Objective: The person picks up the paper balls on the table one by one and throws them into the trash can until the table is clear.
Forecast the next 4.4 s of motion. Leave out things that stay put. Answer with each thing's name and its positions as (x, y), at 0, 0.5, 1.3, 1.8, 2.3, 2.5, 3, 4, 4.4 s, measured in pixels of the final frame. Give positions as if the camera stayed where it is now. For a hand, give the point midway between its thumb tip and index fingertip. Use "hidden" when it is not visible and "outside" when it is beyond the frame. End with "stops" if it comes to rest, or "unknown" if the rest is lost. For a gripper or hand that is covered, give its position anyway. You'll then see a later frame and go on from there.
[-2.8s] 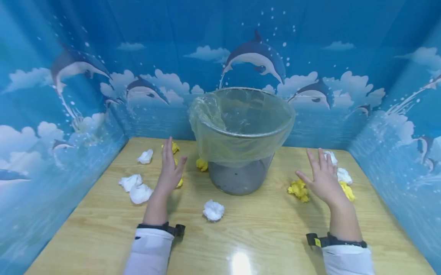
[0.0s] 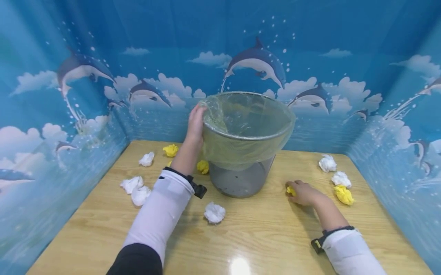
yellow paper ball: (291, 191) (290, 191) (292, 190) (292, 185) (297, 174) (300, 166) (308, 147) (315, 99) (295, 87)
right hand: (287, 192) (288, 194) (290, 194) (290, 188) (293, 176) (296, 168) (305, 149) (311, 100) (290, 90)

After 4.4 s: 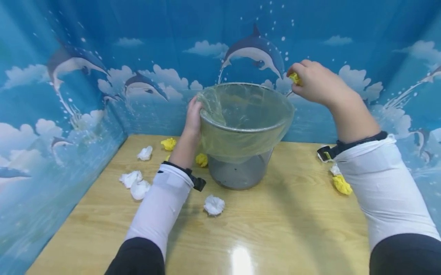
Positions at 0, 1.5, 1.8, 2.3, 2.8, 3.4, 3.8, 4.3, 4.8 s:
yellow paper ball: (294, 78) (247, 92) (247, 92) (238, 163) stops
right hand: (289, 80) (241, 94) stops

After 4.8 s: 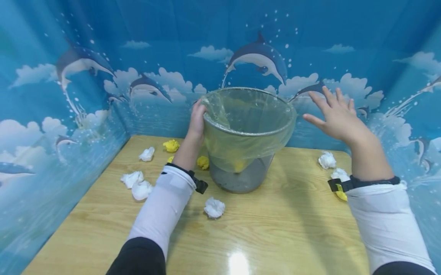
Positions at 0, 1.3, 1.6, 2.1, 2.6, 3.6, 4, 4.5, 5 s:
right hand: (306, 102) (332, 154) (332, 165) (334, 174) (335, 183) (331, 191) (334, 194) stops

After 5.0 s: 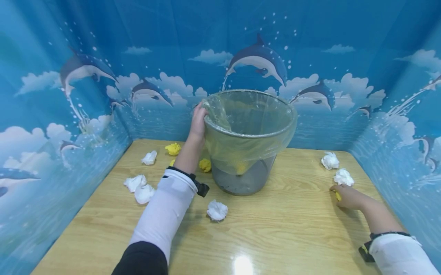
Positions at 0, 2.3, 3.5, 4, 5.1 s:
yellow paper ball: (338, 196) hidden (338, 165) (338, 146) (321, 101)

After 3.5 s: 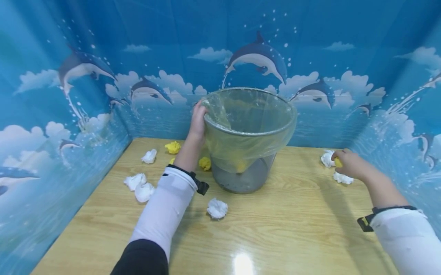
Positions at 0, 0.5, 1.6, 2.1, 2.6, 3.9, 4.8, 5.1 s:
yellow paper ball: (338, 163) (338, 145) (320, 99) (306, 90) (279, 88) (237, 164) stops
right hand: (333, 165) (333, 148) (314, 101) (298, 91) (271, 91) (254, 91) (272, 87) (283, 87)

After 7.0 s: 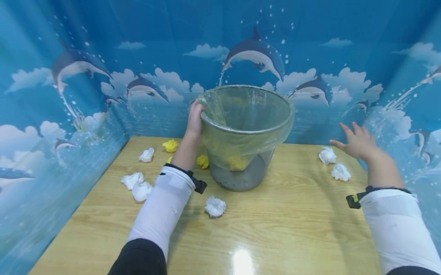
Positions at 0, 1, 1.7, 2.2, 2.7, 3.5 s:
right hand: (334, 130) (328, 158) (328, 169) (329, 172) stops

